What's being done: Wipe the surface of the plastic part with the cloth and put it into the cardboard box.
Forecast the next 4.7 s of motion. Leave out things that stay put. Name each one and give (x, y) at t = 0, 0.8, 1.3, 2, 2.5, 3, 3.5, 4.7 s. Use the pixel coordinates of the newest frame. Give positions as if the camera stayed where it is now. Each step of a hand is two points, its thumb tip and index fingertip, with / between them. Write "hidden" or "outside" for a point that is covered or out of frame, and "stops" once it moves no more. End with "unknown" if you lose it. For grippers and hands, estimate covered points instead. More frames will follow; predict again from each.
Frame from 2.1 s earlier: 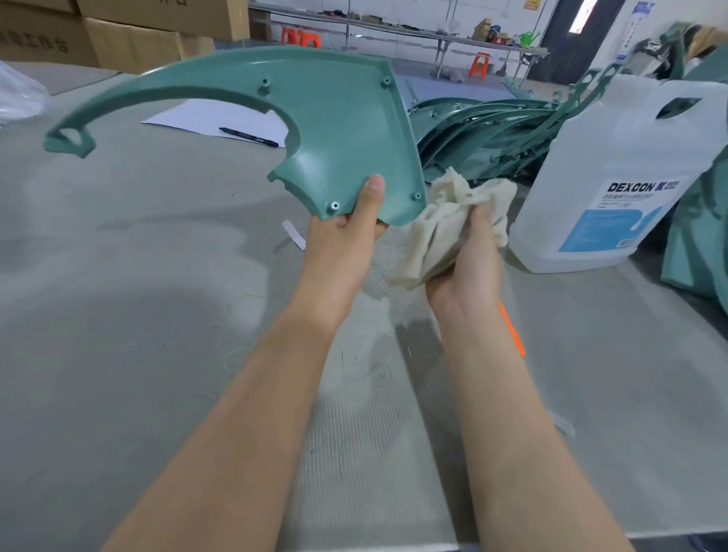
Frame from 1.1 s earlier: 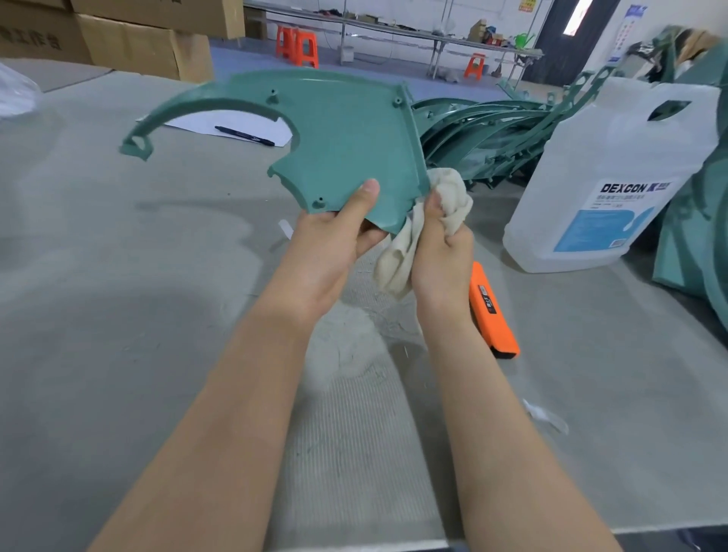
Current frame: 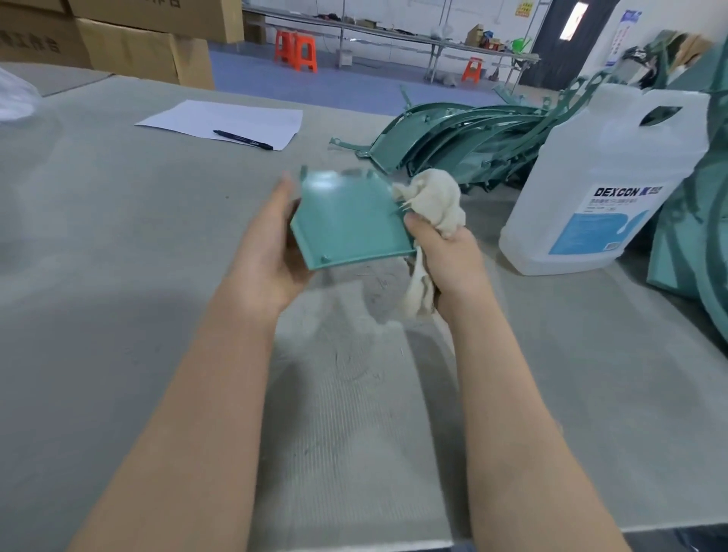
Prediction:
green curved plastic part: (350, 219) (322, 183) (354, 146) (319, 196) (339, 209) (341, 211) (370, 228) (358, 227)
off-white cloth: (432, 207) (422, 161) (321, 178) (347, 167) (369, 163) (374, 174) (410, 171) (419, 189)
left hand: (293, 173)/(336, 190) (333, 204)/(331, 185) (300, 169)/(341, 163) (285, 157)/(367, 165) (296, 169)/(364, 175) (302, 167)/(365, 176) (349, 171)/(374, 199) (326, 163)/(353, 191)
right hand: (409, 211)/(405, 210) (430, 163)/(409, 167) (344, 207)/(333, 169) (346, 186)/(357, 153) (377, 205)/(387, 161) (387, 212)/(390, 171) (418, 184)/(407, 173) (429, 184)/(416, 203)

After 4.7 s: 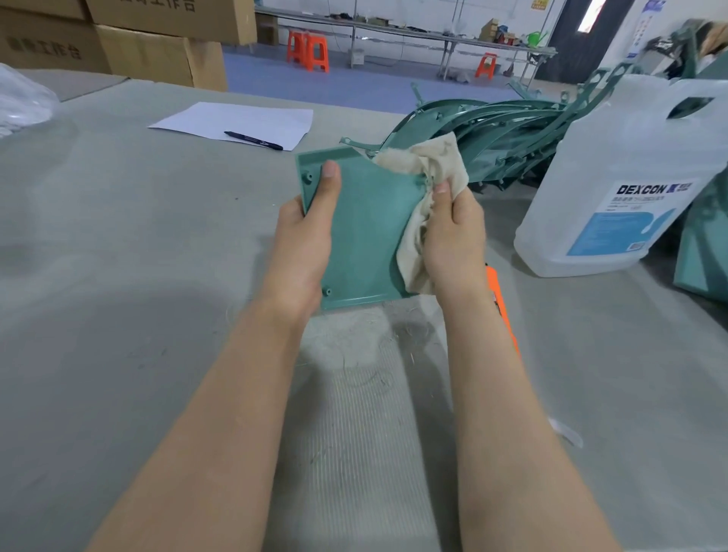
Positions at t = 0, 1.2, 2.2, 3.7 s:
green curved plastic part: (366, 228) (346, 204) (340, 203) (331, 227)
off-white cloth: (430, 188) (454, 228) (436, 224) (490, 252)
left hand: (333, 162)/(362, 191) (281, 147)/(334, 151) (267, 149)/(306, 178) (260, 149)/(271, 203)
right hand: (441, 182)/(426, 203) (463, 207)/(449, 209) (426, 200)/(411, 199) (496, 221)/(492, 238)

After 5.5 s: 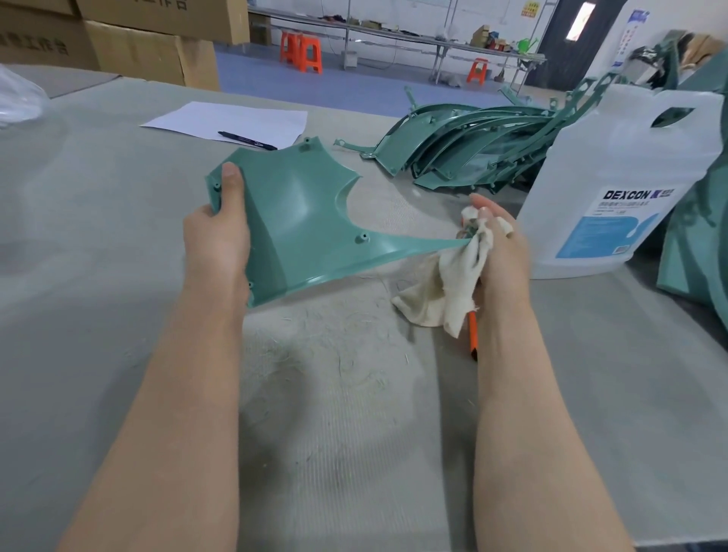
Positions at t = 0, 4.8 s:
green curved plastic part: (301, 222) (337, 215)
off-white cloth: (453, 279) (387, 201)
left hand: (226, 157)/(249, 207) (349, 172)/(367, 174)
right hand: (482, 213)/(468, 201) (357, 207)/(358, 175)

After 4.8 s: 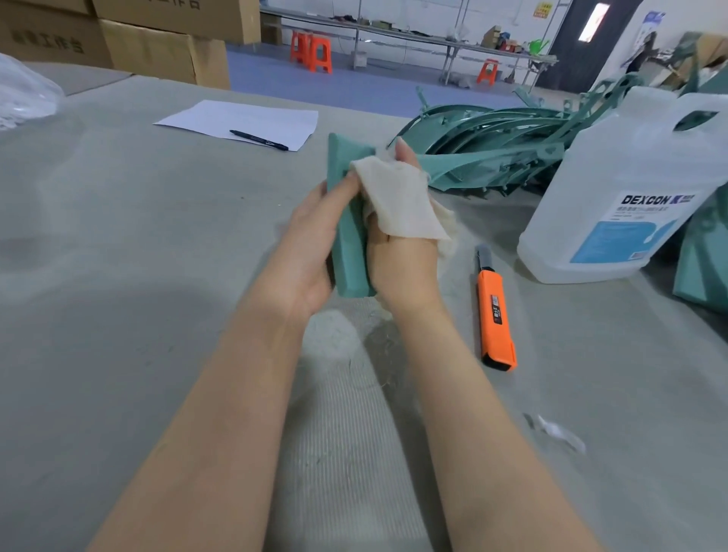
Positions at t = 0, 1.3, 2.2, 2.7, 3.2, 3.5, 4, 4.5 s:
green curved plastic part: (350, 216) (365, 237) (337, 138) (314, 145) (370, 227) (386, 223) (357, 206) (338, 206)
off-white cloth: (400, 203) (423, 203) (318, 192) (342, 190) (431, 181) (448, 248) (451, 245) (389, 203)
left hand: (363, 173)/(381, 175) (374, 192)/(381, 219) (314, 187)/(343, 171) (358, 171)/(369, 157) (395, 180)/(388, 221) (397, 190)/(410, 233) (334, 155)/(352, 166) (322, 164)/(350, 163)
right hand: (370, 208)/(372, 176) (410, 213)/(407, 215) (325, 234)/(316, 191) (347, 211)/(366, 160) (418, 205)/(437, 162) (487, 224)/(490, 206) (494, 215)/(472, 215) (386, 214)/(407, 176)

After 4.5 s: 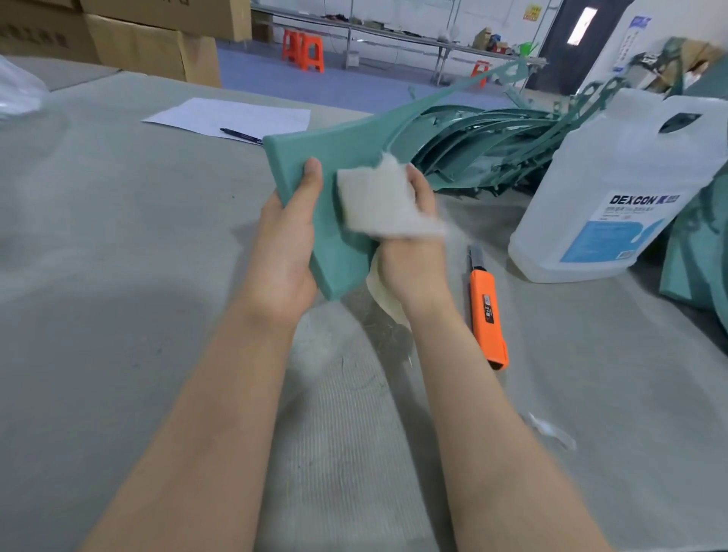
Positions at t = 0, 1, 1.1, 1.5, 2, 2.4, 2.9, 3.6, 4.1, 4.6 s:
green curved plastic part: (330, 205) (363, 215) (377, 220) (372, 209) (393, 232) (371, 272) (351, 211) (347, 230) (354, 235) (359, 227)
off-white cloth: (381, 203) (408, 211) (425, 207) (425, 215) (443, 199) (402, 223) (489, 218) (401, 200) (515, 180) (469, 184)
left hand: (314, 163)/(342, 161) (350, 175)/(362, 170) (365, 187)/(370, 180) (355, 184)/(373, 185) (354, 184)/(382, 199) (376, 225)/(384, 235) (332, 197)/(343, 186) (356, 219)/(364, 205) (348, 213)/(356, 207) (383, 235)/(389, 233)
right hand: (378, 214)/(399, 176) (413, 223)/(410, 197) (430, 222)/(419, 201) (418, 221)/(407, 206) (446, 228)/(435, 228) (420, 223)/(412, 212) (504, 189)/(481, 191) (419, 215)/(417, 219) (504, 202)/(517, 181) (481, 151)/(486, 151)

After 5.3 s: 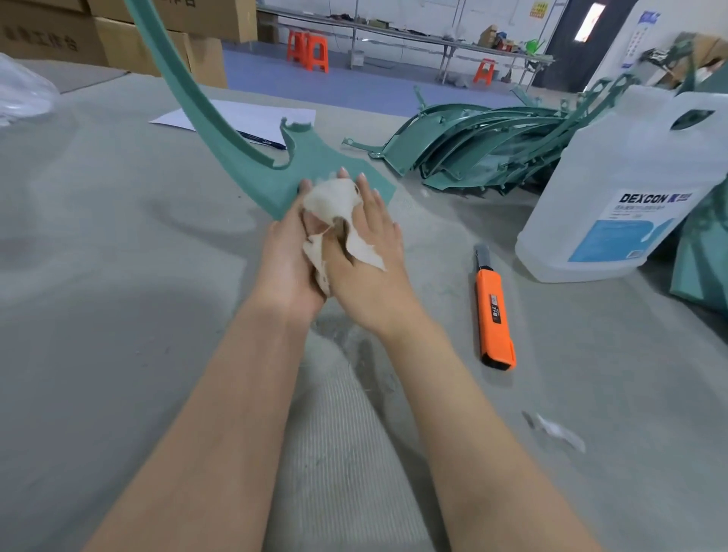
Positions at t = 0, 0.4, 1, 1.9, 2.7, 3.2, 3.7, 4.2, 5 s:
green curved plastic part: (305, 171) (368, 201) (344, 183) (370, 179) (387, 214) (376, 220) (372, 219) (372, 213) (379, 218)
off-white cloth: (336, 216) (432, 215) (382, 213) (451, 215) (493, 227) (476, 235) (459, 230) (451, 231) (473, 232)
left hand: (315, 191)/(353, 195) (360, 190)/(381, 189) (334, 182)/(375, 174) (360, 188)/(373, 174) (380, 221)/(384, 211) (363, 221)/(366, 208) (358, 220)/(361, 207) (361, 212)/(361, 194) (371, 211)/(376, 196)
right hand: (315, 223)/(343, 169) (428, 214)/(450, 178) (379, 226)/(395, 181) (421, 187)/(399, 197) (461, 198)/(434, 218) (502, 218)/(476, 219) (456, 203)/(441, 207) (434, 208)/(431, 205) (465, 204)/(460, 213)

